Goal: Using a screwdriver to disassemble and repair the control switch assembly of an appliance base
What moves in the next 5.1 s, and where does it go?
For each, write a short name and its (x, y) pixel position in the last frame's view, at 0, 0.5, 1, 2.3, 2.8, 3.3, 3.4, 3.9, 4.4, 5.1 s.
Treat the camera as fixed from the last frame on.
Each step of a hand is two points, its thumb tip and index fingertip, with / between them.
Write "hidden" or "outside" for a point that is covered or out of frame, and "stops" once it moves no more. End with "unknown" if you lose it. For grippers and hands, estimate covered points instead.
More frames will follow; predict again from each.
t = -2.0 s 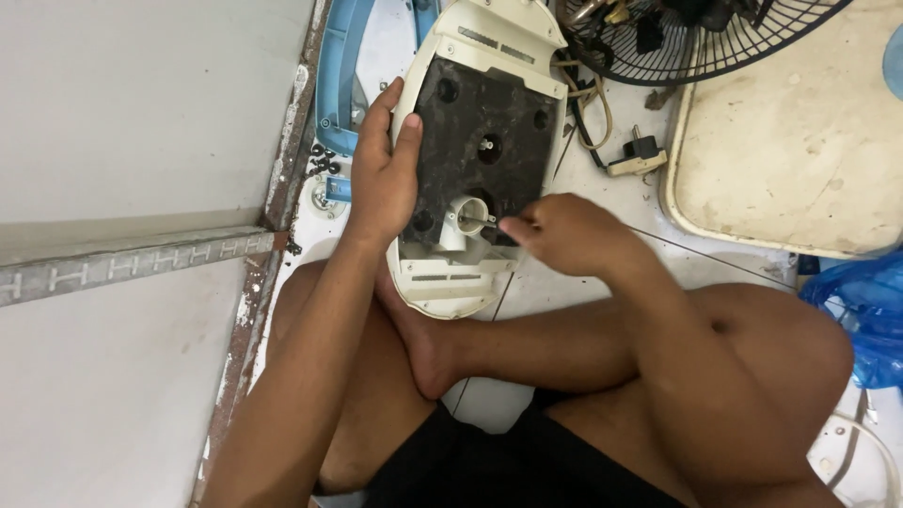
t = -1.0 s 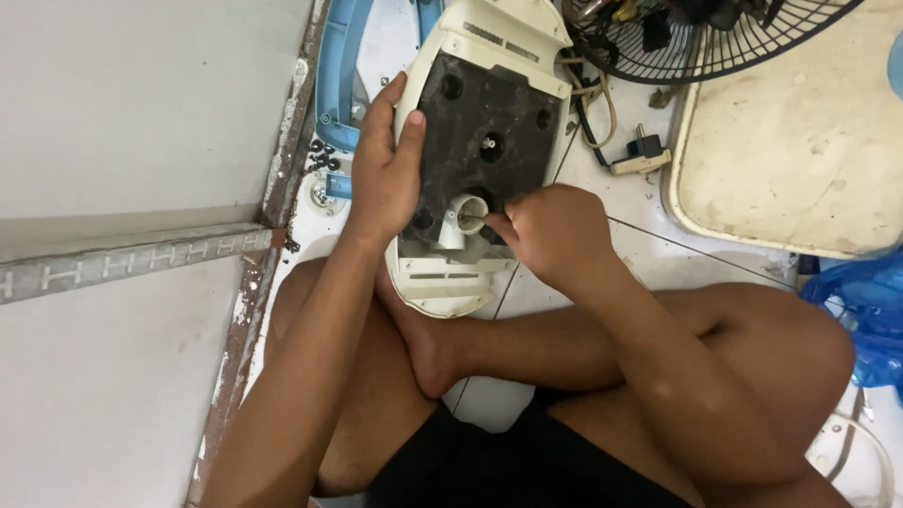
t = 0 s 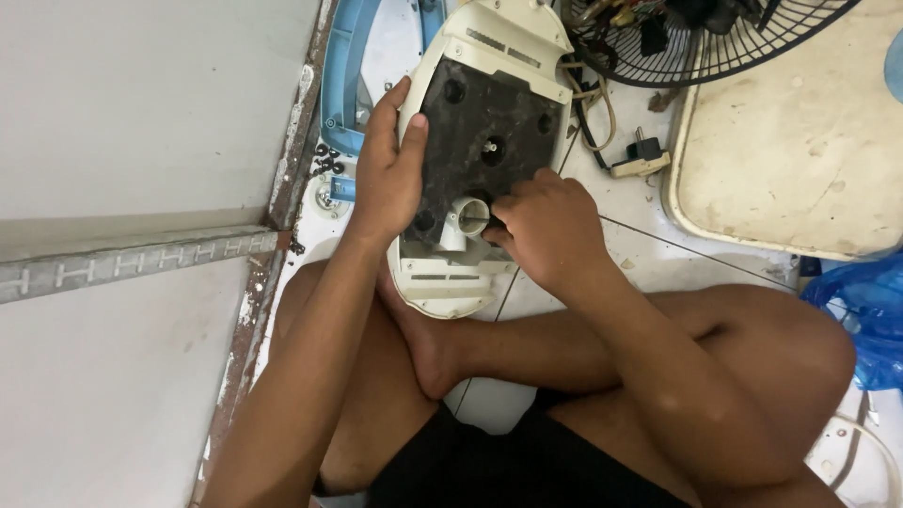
right hand: (494, 234)/(510, 225) (495, 224)/(516, 230) (503, 222)/(531, 241) (497, 226)/(529, 253) (489, 218)/(543, 247) (498, 234)/(515, 224) (488, 238)/(514, 219) (501, 235)/(517, 224) (499, 230)/(525, 236) (502, 235)/(515, 232)

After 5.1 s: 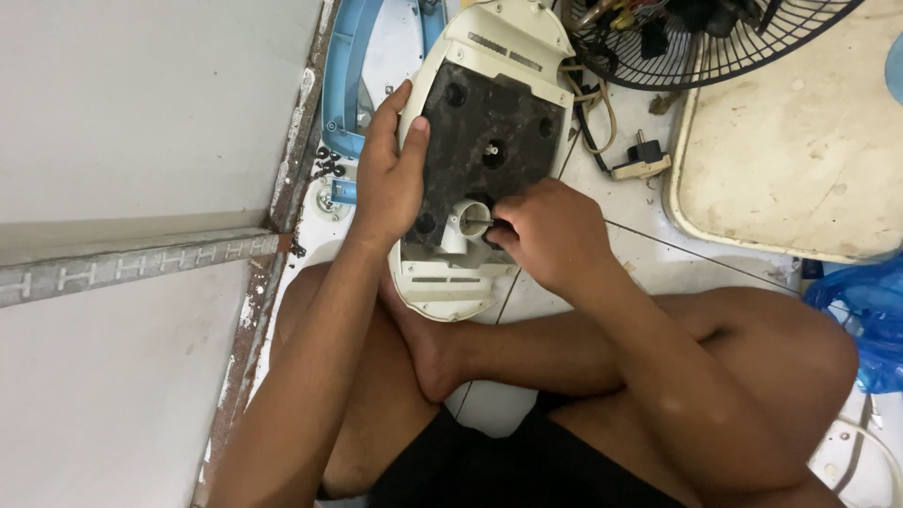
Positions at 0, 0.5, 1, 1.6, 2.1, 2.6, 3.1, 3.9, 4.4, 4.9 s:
black-handled screwdriver: (501, 223) (498, 222) (497, 225) (501, 222) (504, 222) (512, 214) (516, 212) stops
right hand: (500, 235)/(513, 232) (497, 226)/(526, 238) (505, 221)/(530, 239) (507, 216)/(507, 213) (504, 199)/(527, 204) (499, 222)/(511, 187) (510, 216)/(520, 184) (506, 219)/(522, 206) (519, 222)/(514, 190) (522, 225)/(506, 191)

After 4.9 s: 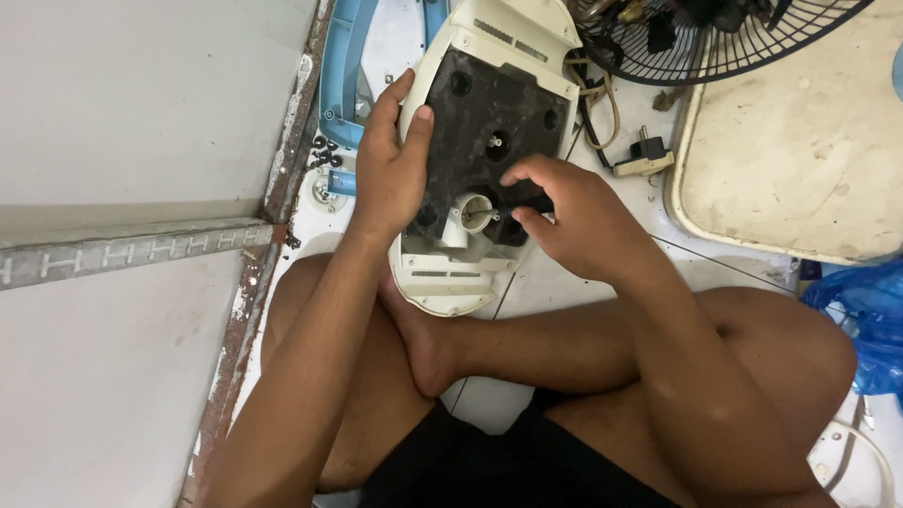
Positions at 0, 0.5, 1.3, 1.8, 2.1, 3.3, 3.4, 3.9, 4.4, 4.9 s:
black-handled screwdriver: (523, 206) (522, 206) (524, 205) (527, 209) (531, 209) (659, 104) (660, 107) (651, 104) (646, 106) (641, 109)
left hand: (422, 115)/(410, 77) (422, 113)/(411, 76) (423, 115)/(411, 75) (425, 113)/(412, 74) (425, 114)/(412, 76) (488, 207)/(496, 179) (486, 207)/(493, 179) (480, 202)/(490, 178) (481, 203)/(493, 174) (483, 195)/(491, 177)
right hand: (527, 221)/(512, 186) (511, 221)/(496, 180) (521, 220)/(530, 201) (517, 220)/(534, 211) (517, 208)/(546, 224) (677, 100)/(663, 122) (678, 101)/(663, 123) (671, 101)/(655, 123) (669, 102)/(652, 123) (663, 106)/(650, 125)

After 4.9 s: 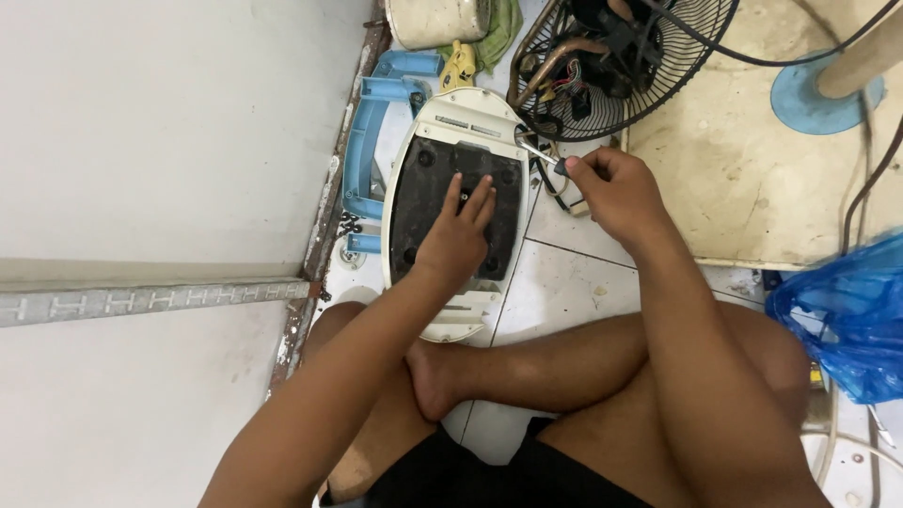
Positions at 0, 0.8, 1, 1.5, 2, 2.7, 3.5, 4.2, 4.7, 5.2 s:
black-handled screwdriver: (562, 167) (560, 171) (561, 171) (557, 174) (558, 176) (556, 178) (553, 181) stops
right hand: (574, 161)/(574, 177) (573, 164)/(576, 181) (573, 165)/(576, 182) (573, 167)/(573, 182) (569, 172)/(570, 185) (568, 175)/(567, 190) (567, 178)/(567, 191) stops

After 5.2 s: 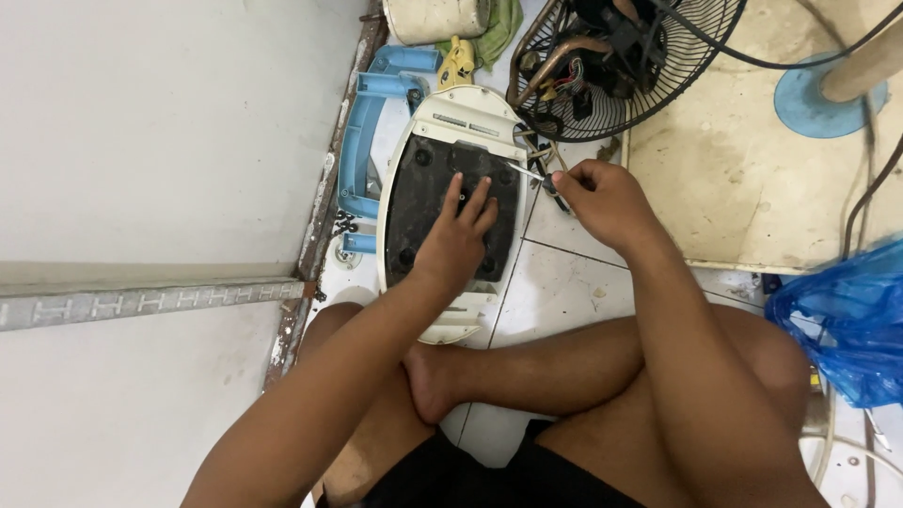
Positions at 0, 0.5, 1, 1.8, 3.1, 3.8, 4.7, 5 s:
black-handled screwdriver: (549, 181) (550, 182) (549, 183) (553, 184) (539, 195) (539, 192) stops
left hand: (460, 254)/(470, 233) (457, 257)/(467, 236) (457, 254)/(464, 239) (456, 258)/(462, 244) (291, 250)/(289, 246) (331, 274)/(332, 268) (338, 277)/(339, 274) (340, 278)/(339, 277)
right hand: (561, 178)/(562, 192) (562, 180)/(563, 194) (561, 180)/(564, 195) (564, 182)/(564, 195) (548, 191)/(557, 201) (548, 188)/(552, 202) (543, 186)/(547, 202) (541, 186)/(545, 201)

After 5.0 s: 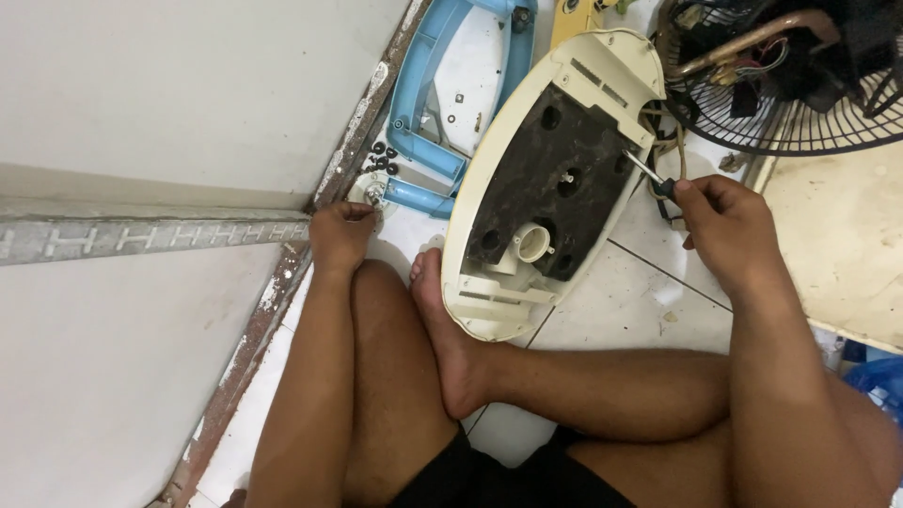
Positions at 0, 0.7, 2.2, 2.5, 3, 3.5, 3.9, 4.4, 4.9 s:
black-handled screwdriver: (666, 188) (655, 200) (609, 272) (600, 275) (606, 273) (552, 261) (540, 256) (540, 257) (521, 255)
left hand: (372, 219)/(369, 217) (380, 198)/(379, 186) (539, 183)/(513, 100) (538, 185)/(514, 101) (520, 166)/(514, 107) (505, 156)/(509, 111) (502, 156)/(504, 116) stops
right hand: (683, 187)/(672, 204) (669, 205)/(665, 207) (609, 280)/(622, 279) (603, 279)/(603, 300) (608, 284)/(609, 284) (560, 284)/(560, 261) (549, 276)/(546, 251) (543, 272)/(545, 263) (525, 279)/(522, 264)

